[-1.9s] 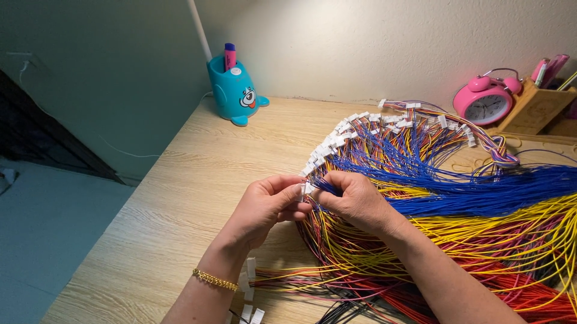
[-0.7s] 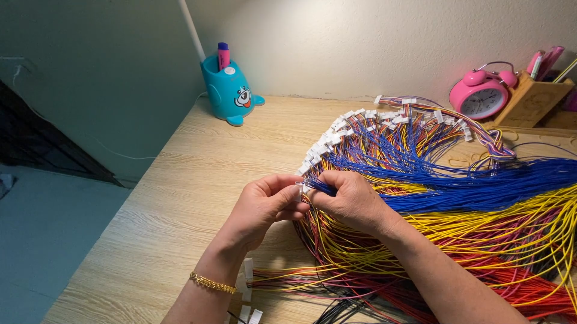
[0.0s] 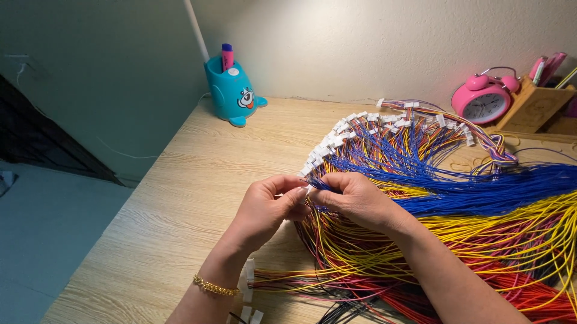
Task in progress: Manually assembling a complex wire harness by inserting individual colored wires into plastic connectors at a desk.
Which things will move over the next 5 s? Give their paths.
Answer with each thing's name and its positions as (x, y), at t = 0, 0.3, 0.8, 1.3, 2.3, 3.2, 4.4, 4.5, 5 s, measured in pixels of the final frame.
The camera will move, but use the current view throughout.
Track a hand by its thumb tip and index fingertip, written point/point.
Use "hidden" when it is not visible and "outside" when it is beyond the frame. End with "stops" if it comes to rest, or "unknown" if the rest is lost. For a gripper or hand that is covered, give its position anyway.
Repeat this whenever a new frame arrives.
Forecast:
white connector with wires: (250, 268) hidden hidden hidden (247, 275) (290, 206) (299, 196) stops
left hand: (306, 189)/(309, 184) (304, 189)/(305, 178) (311, 183)/(310, 179) (312, 185)/(311, 183) (263, 261)/(255, 259) (292, 199)/(298, 193) (298, 190)/(304, 185) (299, 190)/(304, 185) (303, 191)/(304, 185)
right hand: (315, 197)/(317, 202) (311, 186)/(319, 198) (309, 200)/(314, 206) (312, 196)/(315, 201) stops

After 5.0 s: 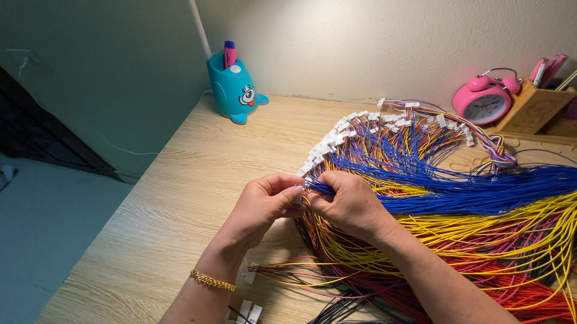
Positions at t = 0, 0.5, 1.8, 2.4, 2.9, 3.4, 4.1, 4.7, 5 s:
white connector with wires: (243, 266) (243, 266) (243, 266) (243, 266) (243, 266) (248, 267) (250, 238) (245, 252) (242, 259)
left hand: (303, 188)/(304, 183) (297, 188)/(303, 182) (305, 190)/(307, 185) (303, 181)/(303, 179) (279, 199)/(280, 185) (253, 268)/(254, 254) (255, 245)/(263, 240) (267, 294)/(265, 283) (254, 269)/(262, 261)
right hand: (314, 196)/(318, 197) (313, 194)/(315, 195) (312, 191)/(314, 197) (305, 195)/(306, 201) (309, 192)/(312, 197) (308, 198)/(307, 200) (311, 200)/(307, 199) (307, 200)/(311, 206) (311, 201)/(308, 201)

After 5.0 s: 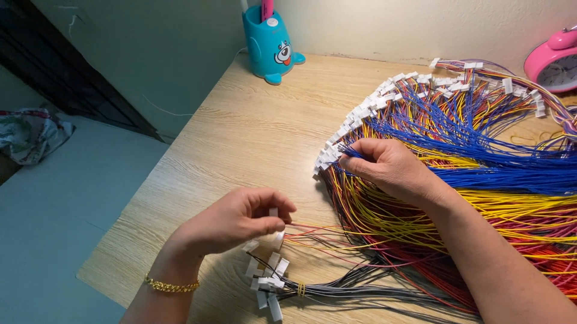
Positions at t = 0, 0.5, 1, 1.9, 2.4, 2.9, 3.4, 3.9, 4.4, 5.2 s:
white connector with wires: (273, 214) (324, 155) (323, 155) (331, 157) (334, 149) (335, 151) hidden hidden hidden hidden
white connector with wires: (279, 239) (279, 239) (279, 239) (279, 239) (279, 239) (279, 239) (280, 232) (303, 196) (328, 158) (327, 158)
left hand: (284, 225)/(293, 219) (325, 154)/(333, 143) (323, 156)/(333, 141) (332, 161)/(337, 147) (331, 153)/(332, 138) (335, 153)/(334, 151) (285, 248)/(292, 217) (291, 199)/(298, 198) (328, 153)/(334, 152) (329, 151)/(337, 151)

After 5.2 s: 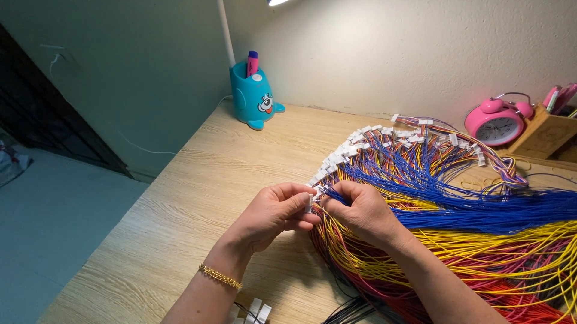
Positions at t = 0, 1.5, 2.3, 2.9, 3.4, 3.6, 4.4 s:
bunch of blue wires: (335, 195) (335, 198) (402, 165) (418, 174) outside outside hidden
left hand: (309, 195)/(316, 194) (320, 198)/(323, 198) (297, 204)/(299, 197) (427, 249)/(410, 208) (425, 227)/(421, 195) (428, 227)/(422, 194) outside
right hand: (326, 203)/(326, 204) (327, 204)/(329, 208) (387, 154)/(378, 166) (401, 171)/(386, 184) outside unknown

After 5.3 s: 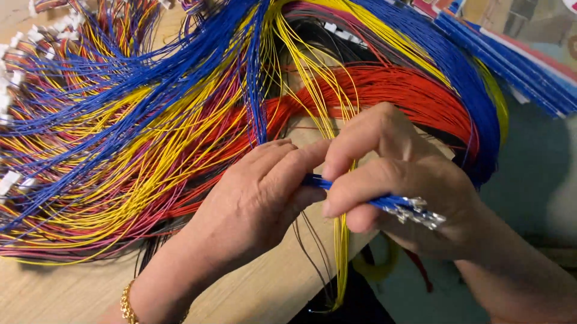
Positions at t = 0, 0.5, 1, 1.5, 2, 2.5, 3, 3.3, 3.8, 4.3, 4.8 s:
bunch of blue wires: (370, 196) (369, 220) (99, 101) (49, 66) (74, 35) (96, 46) (99, 40) (95, 21) (137, 30) (146, 37) (160, 39)
rubber band: hidden hidden hidden hidden hidden hidden (139, 6) (131, 36) (171, 38) (162, 43) (182, 90)
left hand: (329, 194)/(335, 150) (321, 203)/(333, 197) (119, 116)/(145, 123) (69, 77)/(88, 69) (89, 48)/(114, 42) (110, 60)/(134, 53) (108, 56)/(134, 44) (114, 32)/(129, 15) (154, 46)/(162, 73) (160, 54)/(175, 69) (174, 60)/(182, 75)
right hand: (365, 229)/(326, 216) (346, 248)/(325, 222) (296, 165)/(268, 133) outside outside (168, 36)/(174, 37) (137, 8)/(145, 14) (134, 38)/(149, 40) (196, 20)/(192, 35) (184, 49)/(157, 25) (201, 98)/(195, 99)

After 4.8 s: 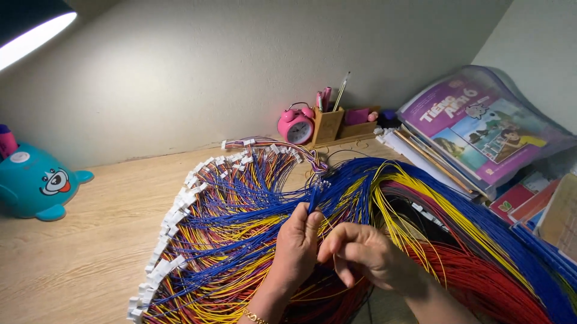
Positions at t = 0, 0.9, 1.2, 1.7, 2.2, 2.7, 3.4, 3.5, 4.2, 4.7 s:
bunch of blue wires: (313, 200) (346, 212) (346, 214) (343, 217) (336, 210) (322, 204) (295, 201) (293, 200) (291, 199) (301, 203)
rubber band: (320, 238) (353, 206) (353, 212) (343, 214) (329, 215) (321, 220) (311, 226) (312, 229) hidden hidden
left hand: (317, 215)/(318, 224) (336, 223)/(340, 222) (338, 224)/(341, 221) (334, 224)/(339, 212) (323, 217)/(332, 220) (309, 203)/(333, 205) (303, 200)/(312, 209) (302, 198)/(311, 207) (303, 202)/(309, 197) (298, 205)/(311, 197)
right hand: (338, 253)/(334, 253) (348, 224)/(339, 192) (346, 228)/(341, 207) (333, 231)/(331, 219) (320, 220)/(344, 206) (312, 214)/(330, 205) (313, 234)/(317, 227) (318, 241)/(323, 244) (326, 210)/(314, 201) (318, 209)/(303, 196)

